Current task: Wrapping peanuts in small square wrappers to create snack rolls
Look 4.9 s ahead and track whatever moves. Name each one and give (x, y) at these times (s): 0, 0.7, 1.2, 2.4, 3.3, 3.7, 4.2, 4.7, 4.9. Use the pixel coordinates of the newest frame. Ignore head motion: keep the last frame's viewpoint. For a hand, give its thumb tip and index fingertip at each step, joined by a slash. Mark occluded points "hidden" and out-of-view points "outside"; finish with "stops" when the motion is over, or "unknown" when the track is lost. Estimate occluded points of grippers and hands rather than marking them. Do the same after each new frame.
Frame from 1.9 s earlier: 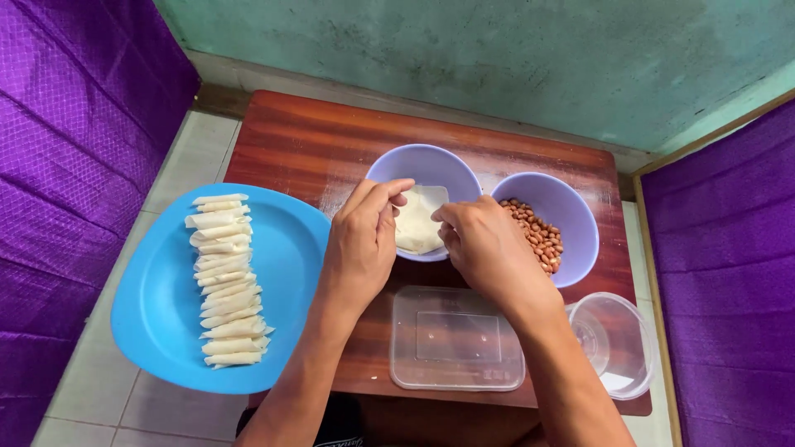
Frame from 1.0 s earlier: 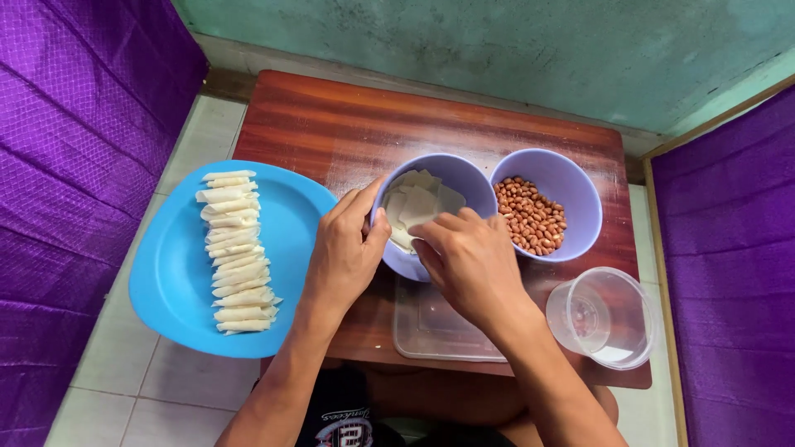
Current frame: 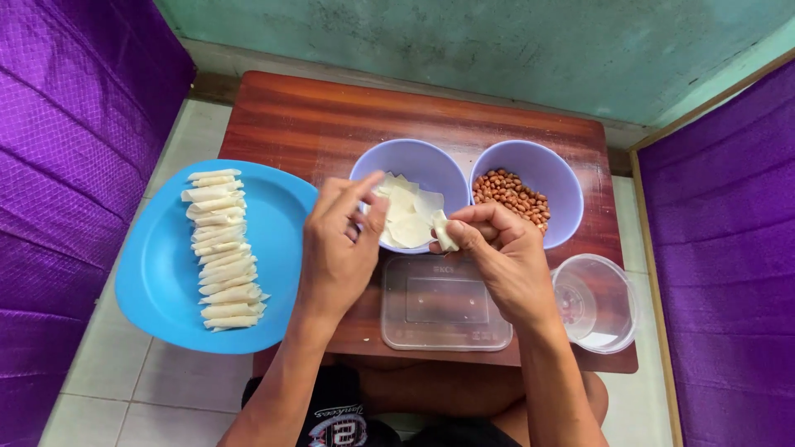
small white wrapper: (443, 232) (454, 262) (458, 249) (456, 260) (457, 261) (453, 268) (457, 261) (456, 263) (446, 255)
left hand: (385, 200)/(384, 170) (469, 271)/(473, 252) (460, 255)/(450, 257) (461, 278)/(457, 230) (454, 268)/(452, 260) (454, 270)/(449, 278) (454, 258)/(449, 263) (456, 257)/(446, 268) (448, 246)/(444, 262)
right hand: (452, 222)/(449, 215) (478, 254)/(474, 252) (471, 257)/(470, 240) (470, 259)/(478, 250) (472, 249)/(468, 244) (460, 257)/(454, 256) (461, 251)/(454, 253) (463, 247)/(457, 242) (453, 258)/(459, 233)

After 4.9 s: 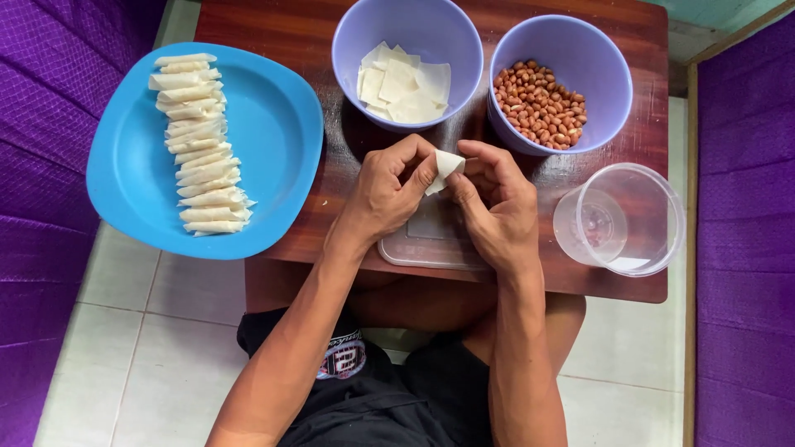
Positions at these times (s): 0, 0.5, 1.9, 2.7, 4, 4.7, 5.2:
small white wrapper: (443, 170) (439, 172) (451, 187) (447, 188) (448, 182) (444, 190) (439, 187)
right hand: (452, 174)/(461, 144) (452, 179)/(458, 151) (471, 183)/(468, 160) (466, 186)/(460, 166) (461, 180)/(456, 159) (460, 188)/(453, 168) (461, 189)/(448, 163)

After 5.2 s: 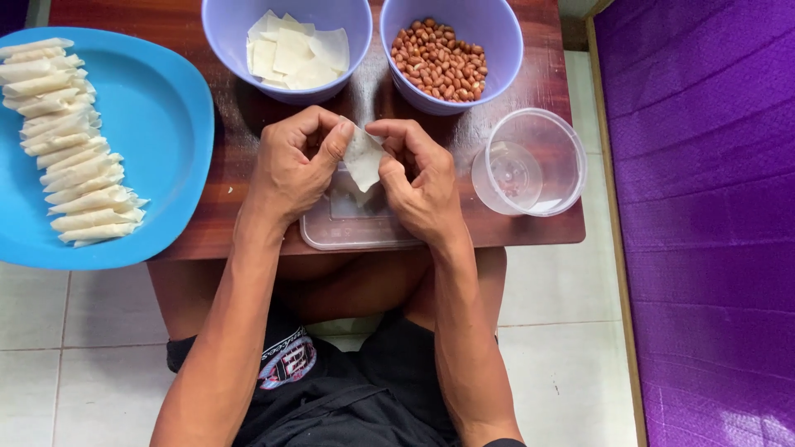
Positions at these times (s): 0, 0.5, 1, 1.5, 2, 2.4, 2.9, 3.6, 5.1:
small white wrapper: (363, 156) (364, 150) (425, 228) (418, 226) (361, 170) (363, 175) (368, 195) (367, 180) (367, 183)
left hand: (351, 128)/(355, 145) (362, 131)/(353, 153) (414, 218)/(415, 234) (406, 213)/(405, 233) (362, 135)/(362, 124) (351, 124)/(353, 109) (349, 194)/(363, 170) (347, 177)/(349, 147) (369, 117)/(380, 111)
right hand: (385, 156)/(367, 129) (380, 160)/(371, 126) (443, 234)/(447, 212) (429, 230)/(432, 215) (381, 183)/(368, 176) (384, 184)/(371, 173) (395, 179)/(391, 172) (392, 175)/(389, 167) (396, 154)/(389, 141)

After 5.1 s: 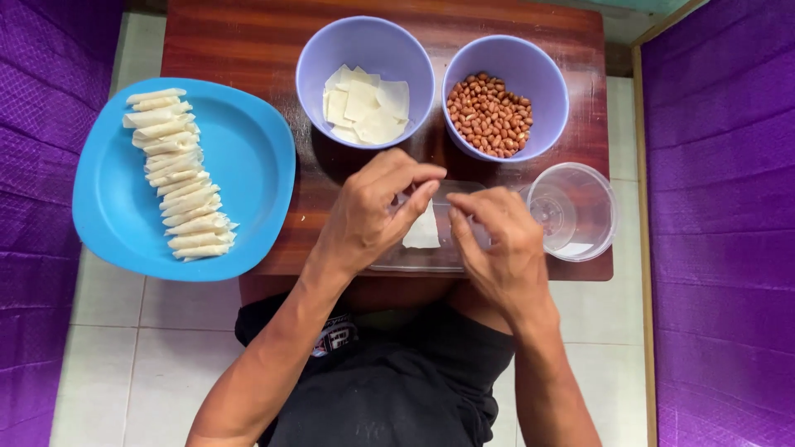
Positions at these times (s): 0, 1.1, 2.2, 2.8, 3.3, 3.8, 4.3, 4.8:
small white wrapper: (422, 228) (422, 228) (424, 219) (422, 216) (418, 218) (418, 216) stops
left hand: (437, 184)/(445, 177) (455, 119)/(472, 108) (413, 241)/(415, 238) (417, 237)/(416, 238) (415, 235)/(418, 225) (413, 236)/(416, 227) (415, 237)/(413, 232) (414, 228)/(413, 227)
right hand: (453, 209)/(448, 198) (509, 119)/(495, 107) (426, 246)/(424, 225) (426, 241)/(420, 240) (420, 239)/(419, 237) (421, 235)/(420, 234) (420, 230)/(421, 229) (419, 228)/(418, 226)

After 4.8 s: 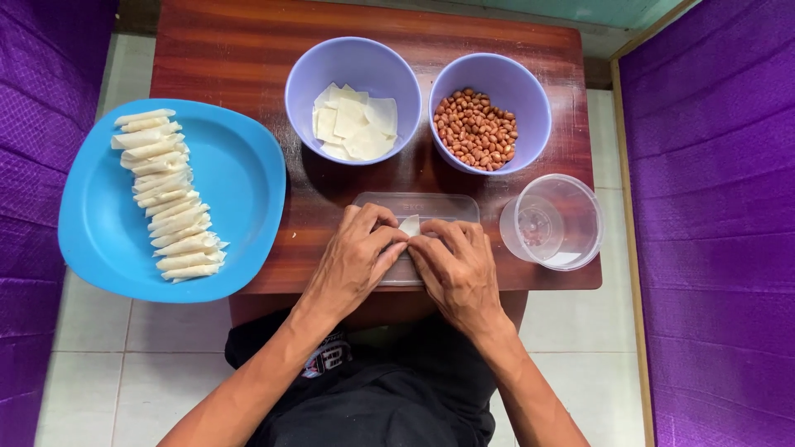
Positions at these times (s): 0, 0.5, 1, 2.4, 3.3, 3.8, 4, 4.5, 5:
small white wrapper: (410, 227) (409, 225) (410, 224) (419, 252) (416, 258) (409, 233) (407, 230) (396, 251) (417, 239)
left hand: (404, 244)/(403, 243) (406, 242)/(404, 237) (405, 241)/(402, 238) (423, 257)/(425, 247) (417, 262)/(420, 249) (415, 250)/(407, 250) (414, 248)/(403, 248) (415, 271)/(405, 250) (424, 254)/(424, 241)
right hand: (410, 244)/(408, 242) (411, 239)/(409, 239) (410, 236)/(409, 237) (427, 257)/(409, 249) (426, 251)/(412, 262) (424, 252)/(414, 242) (423, 251)/(411, 242) (411, 264)/(394, 258) (424, 256)/(413, 243)

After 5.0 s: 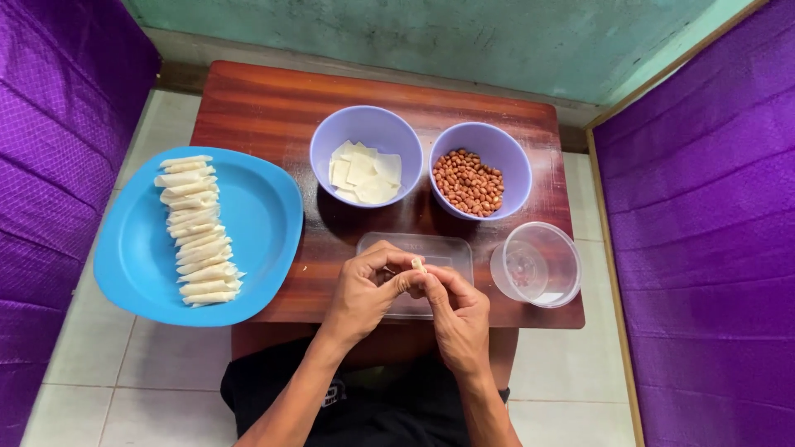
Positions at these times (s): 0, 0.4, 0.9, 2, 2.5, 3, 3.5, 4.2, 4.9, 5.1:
purple bowl of wrappers: (366, 156) (366, 156) (366, 156) (366, 156) (366, 156) (366, 156) (366, 156) (366, 156) (361, 168) (365, 176)
small white wrapper: (417, 266) (457, 259) (485, 258) (396, 273) (347, 285) (246, 277) (163, 226) (178, 217) hidden hidden
left hand: (423, 279)/(423, 268) (464, 257)/(455, 227) (476, 256)/(467, 230) (413, 287)/(411, 279) (347, 292)/(350, 282) (248, 279)/(249, 267) (156, 224)/(161, 227) (183, 224)/(182, 219) (314, 186)/(286, 151) (307, 195)/(303, 160)
right hand: (423, 281)/(413, 270) (522, 257)/(532, 247) (514, 278)/(513, 245) (415, 287)/(406, 281) (368, 288)/(362, 289) (267, 285)/(262, 272) (174, 222)/(177, 222) (214, 226)/(211, 217) (370, 219)/(362, 213) (375, 217)/(367, 211)

